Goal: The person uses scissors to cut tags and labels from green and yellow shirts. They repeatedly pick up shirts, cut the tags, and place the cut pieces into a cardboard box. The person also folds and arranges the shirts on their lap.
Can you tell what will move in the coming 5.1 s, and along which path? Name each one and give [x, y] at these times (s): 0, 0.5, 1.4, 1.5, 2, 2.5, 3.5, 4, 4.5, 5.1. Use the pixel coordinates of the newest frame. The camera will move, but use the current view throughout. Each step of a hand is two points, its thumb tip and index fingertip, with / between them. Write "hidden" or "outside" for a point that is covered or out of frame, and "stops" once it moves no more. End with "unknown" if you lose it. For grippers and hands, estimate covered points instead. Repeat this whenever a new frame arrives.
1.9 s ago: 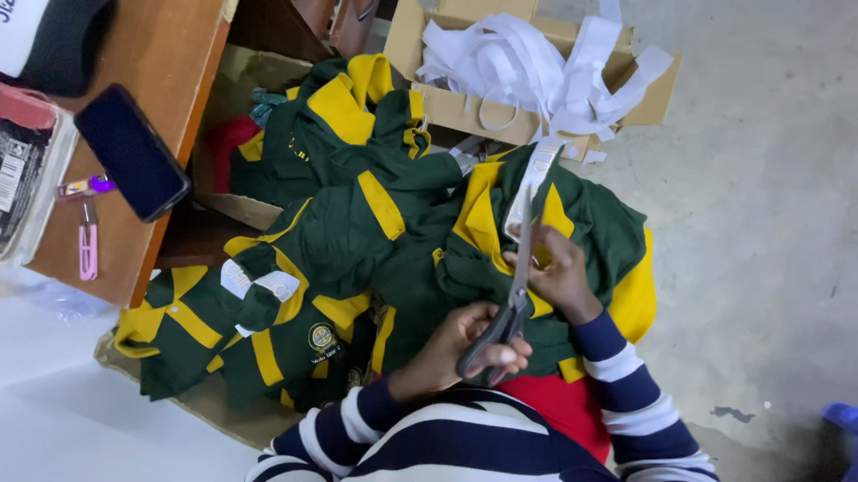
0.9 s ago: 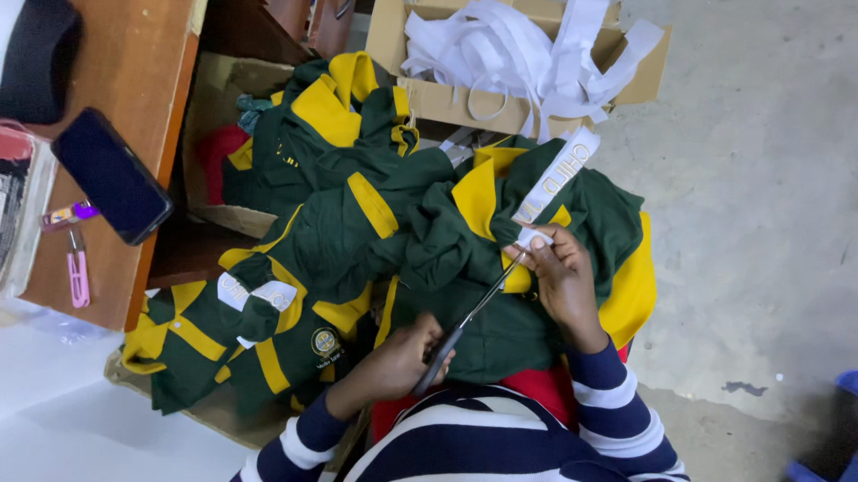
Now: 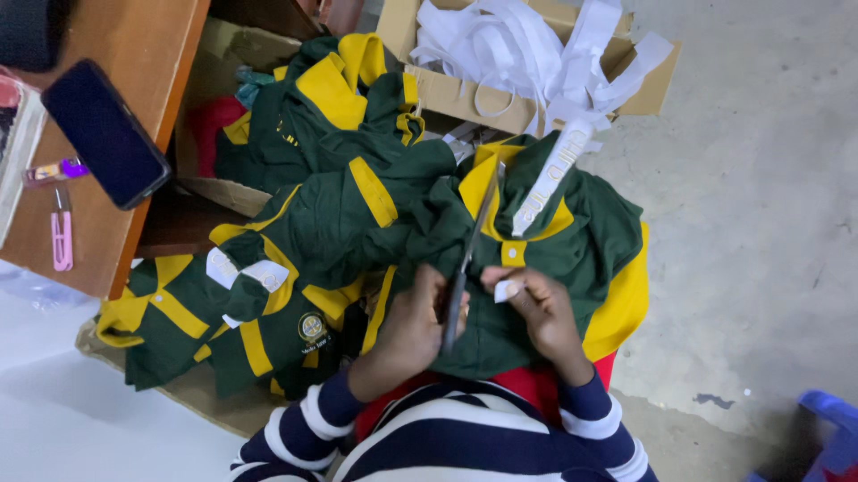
large black-handled scissors: [464, 268] [529, 170] [534, 217] [530, 217] [508, 268] [518, 267] [189, 240] [308, 152] [256, 154] [499, 202]
green and yellow polo shirt: [516, 254] [525, 249] [502, 244] [500, 246] [530, 244] [527, 249] [310, 191] [348, 201] [338, 199] [338, 199]
green and yellow polo shirt: hidden hidden hidden hidden hidden hidden [500, 270] [500, 270] [500, 270] [517, 264]
small white backing scraps: [505, 289] [586, 216] hidden hidden hidden [593, 249] [587, 236] [548, 187] [577, 60] hidden
left hand: [471, 322]/[452, 297] [517, 223]/[504, 190] [523, 268]/[516, 230] [522, 269]/[515, 232] [473, 311]/[472, 284] [494, 316]/[488, 287] [228, 242]/[183, 220] [311, 199]/[283, 173] [293, 177]/[250, 172] [507, 267]/[504, 230]
right hand: [507, 295]/[502, 303] [581, 221]/[578, 198] [570, 153]/[586, 182] [593, 164]/[594, 183] [630, 218]/[622, 220] [575, 259]/[569, 254] [584, 246]/[575, 253] [545, 195]/[542, 209] [582, 31]/[576, 42] [614, 233]/[631, 246]

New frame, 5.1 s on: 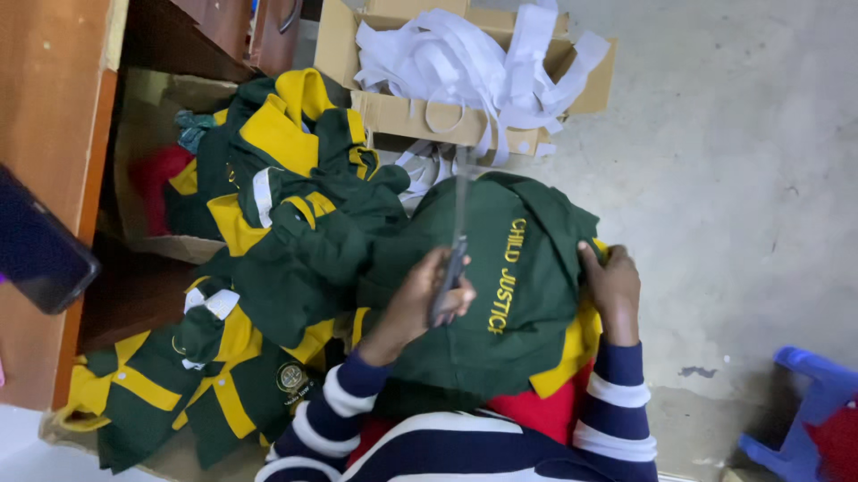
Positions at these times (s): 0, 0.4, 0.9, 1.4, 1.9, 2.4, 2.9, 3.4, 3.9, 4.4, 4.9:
large black-handled scissors: [459, 241] [464, 264] [535, 312] [429, 262] [357, 201] [412, 262] [428, 251] [398, 253] [499, 222] [471, 224] [482, 265]
green and yellow polo shirt: [489, 288] [495, 274] [472, 283] [493, 284] [470, 313] [474, 291] [473, 294] [474, 289] [476, 286] stops
large white backing sheet: hidden hidden hidden hidden [531, 258] [527, 205] [533, 221] [524, 279] [533, 259] [540, 253] [508, 303]
left hand: [475, 308]/[468, 268] [521, 327]/[477, 269] [554, 404]/[549, 334] [472, 347]/[457, 284] [407, 243]/[365, 206] [446, 317]/[426, 285] [459, 309]/[439, 266] [431, 302]/[405, 268] [510, 282]/[494, 243] [498, 283]/[479, 251] [504, 328]/[496, 280]
right hand: [577, 249]/[596, 257] [515, 295]/[502, 272] [457, 315]/[462, 286] [457, 302]/[466, 295] [569, 221]/[568, 229] [587, 150]/[583, 150] [481, 283]/[493, 263] [498, 321]/[495, 311] [531, 288]/[527, 265] [495, 276]/[513, 258] [502, 280]/[495, 270]

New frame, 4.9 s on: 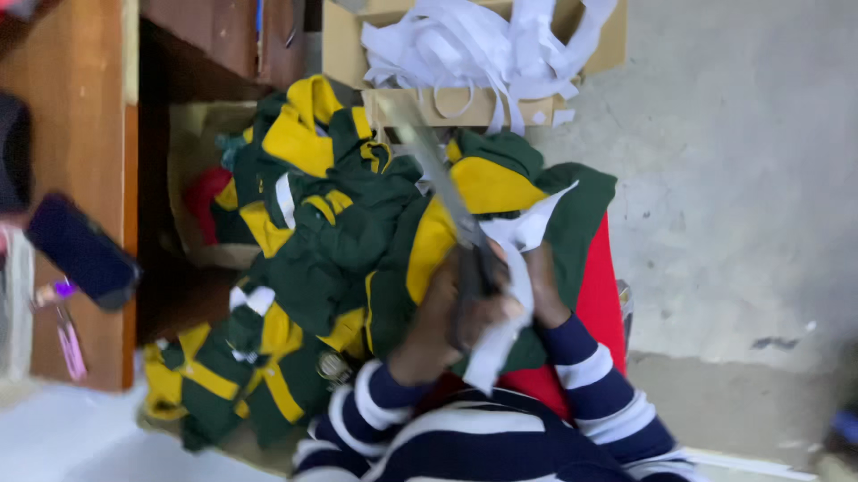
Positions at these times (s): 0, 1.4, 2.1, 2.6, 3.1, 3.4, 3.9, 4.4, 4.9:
large black-handled scissors: [468, 233] [523, 192] [489, 170] [465, 117] [389, 26] [395, 107] [458, 288] [458, 296] [446, 317]
green and yellow polo shirt: [483, 254] [491, 255] [495, 253] [496, 257] [507, 241] [487, 246] [484, 253] stops
large white backing sheet: [509, 274] [546, 229] [723, 206] [491, 177] [419, 23] hidden hidden hidden hidden
left hand: [491, 295]/[486, 248] [528, 237]/[513, 204] [515, 214]/[490, 179] [485, 176]/[465, 140] [425, 42]/[400, 37] [396, 133]/[410, 137] [470, 346]/[469, 304] [466, 356]/[466, 318] [451, 380]/[456, 356]
right hand: [510, 254]/[505, 245] [531, 238]/[540, 237] [689, 260]/[688, 249] [528, 155]/[522, 144] [545, 169]/[530, 178] [538, 208]/[531, 216] [516, 293]/[497, 285] [501, 275]/[502, 271] [486, 272]/[491, 284]

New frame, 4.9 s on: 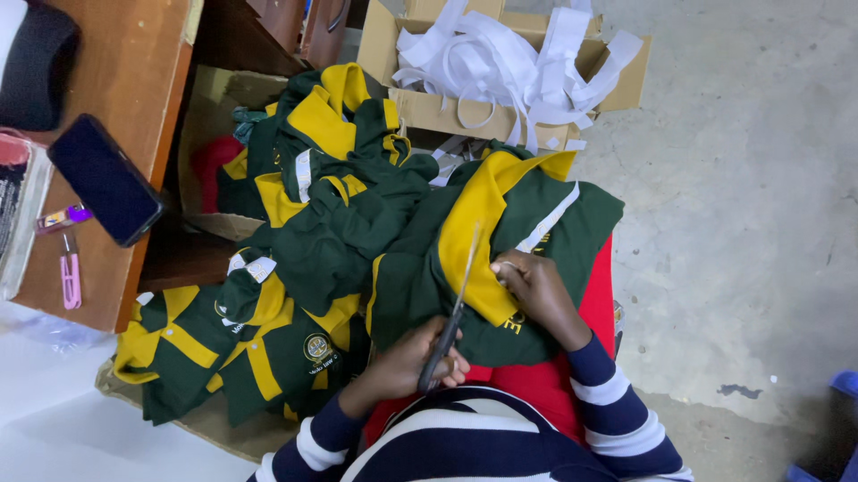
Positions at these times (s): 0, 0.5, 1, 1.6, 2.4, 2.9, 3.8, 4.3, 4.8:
large black-handled scissors: [456, 311] [465, 348] [479, 340] [485, 284] [499, 210] [510, 282] [503, 226] [435, 185] [294, 208]
green and yellow polo shirt: [496, 254] [494, 253] [492, 250] [488, 252] [496, 251] [504, 244] [507, 233] [451, 245] [334, 237]
small white backing scraps: hidden hidden [533, 259] [514, 289] hidden hidden [553, 257] [585, 251] [555, 203]
left hand: [456, 372]/[462, 350] [457, 408]/[442, 403] [471, 396]/[465, 377] [495, 344]/[486, 318] [504, 265]/[502, 232] [493, 321]/[495, 309] [494, 282]/[494, 266] [416, 223]/[413, 182] [292, 255]/[267, 223]
right hand: [500, 270]/[502, 283] [538, 252]/[535, 259] [549, 262]/[546, 262] [527, 291]/[523, 292] [572, 194]/[569, 221] [609, 226]/[599, 223] [562, 261]/[550, 265] [589, 261]/[585, 258] [561, 205]/[559, 208]

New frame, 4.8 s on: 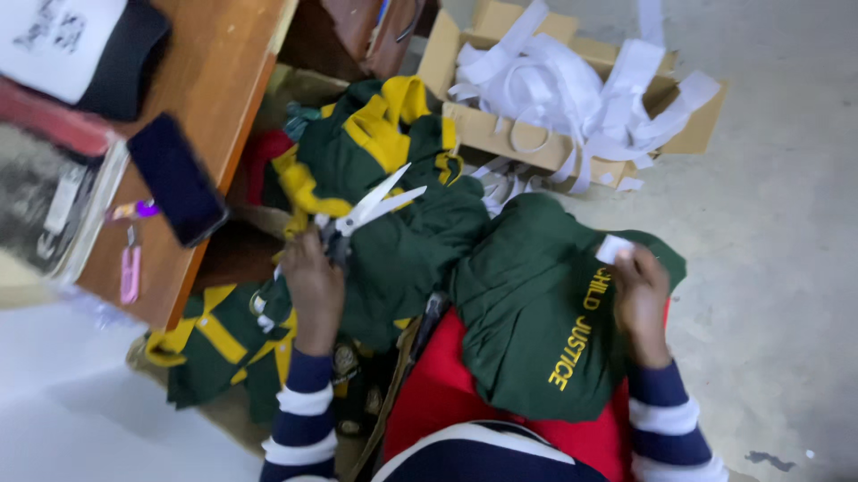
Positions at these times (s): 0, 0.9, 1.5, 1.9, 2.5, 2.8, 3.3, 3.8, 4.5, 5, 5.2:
large black-handled scissors: [349, 222] [479, 258] [573, 296] [501, 251] [559, 289] [536, 267] [570, 274] [400, 189] [593, 278] [494, 279] [474, 216]
green and yellow polo shirt: [382, 254] [361, 263] stops
green and yellow polo shirt: [556, 308] [563, 291] [611, 338] [600, 311] [541, 306] [549, 276] [538, 296] [524, 281] [672, 296] [643, 293] [642, 290]
large white backing sheet: hidden hidden hidden hidden hidden hidden hidden [567, 323] [706, 249] [551, 283] [549, 298]
left hand: [339, 269]/[321, 235] [495, 318]/[489, 287] [596, 349]/[579, 300] [530, 322]/[534, 275] [572, 366]/[573, 319] [577, 319]/[521, 262] [578, 366]/[607, 338] [450, 237]/[433, 210] [619, 337]/[597, 296] [532, 328]/[511, 291] [503, 263]/[470, 217]
right hand: [620, 253]/[617, 255] [628, 248]/[663, 252] [625, 315]/[623, 304] [531, 336]/[515, 324] [514, 329]/[531, 289] [508, 332]/[515, 295] [517, 336]/[508, 303] [558, 340]/[548, 316] [753, 265]/[738, 246] [564, 361]/[578, 324] [548, 387]/[564, 344]

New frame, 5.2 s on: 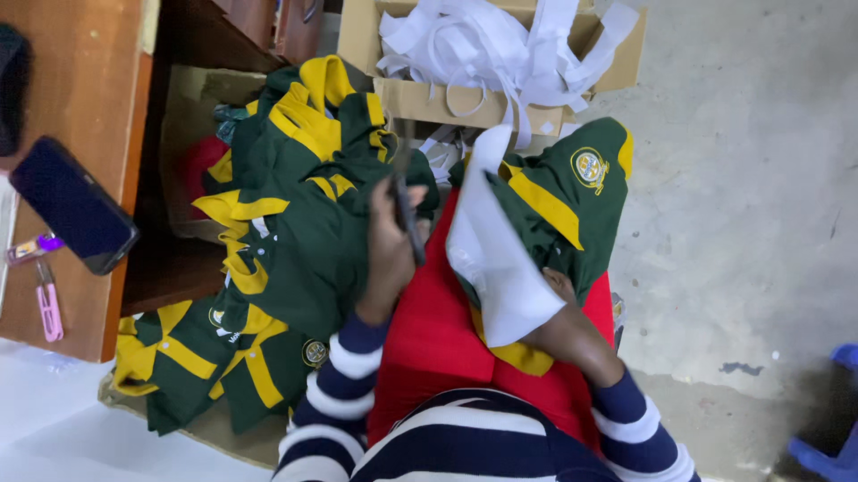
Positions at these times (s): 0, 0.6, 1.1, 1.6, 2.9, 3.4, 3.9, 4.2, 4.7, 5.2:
large black-handled scissors: [399, 187] [451, 145] [480, 184] [424, 254] [435, 237] [285, 199] [391, 56] [367, 54] [520, 167] [409, 139]
green and yellow polo shirt: [556, 228] [568, 236] [583, 248] [559, 230] [555, 215] [539, 217] [548, 230] [542, 238] [549, 229] [514, 213]
large white backing sheet: [493, 254] [562, 242] [564, 222] [479, 228] [489, 248] [362, 221] [433, 104] [428, 45] stops
left hand: [437, 229]/[398, 189] [457, 213]/[490, 179] [490, 234]/[499, 194] [442, 292]/[468, 275] [487, 300]/[488, 268] [374, 260]/[340, 253] [437, 71]/[408, 44] [400, 50]/[386, 55] [520, 226]/[521, 171] [468, 191]/[444, 157]
right hand: [504, 340]/[515, 297] [595, 277]/[588, 277] [588, 270]/[584, 242] [548, 200]/[584, 194] [500, 284]/[507, 306] [504, 267]/[494, 270] [508, 289]/[500, 290] [507, 290]/[495, 288] [496, 282]/[494, 278] [521, 302]/[521, 293]

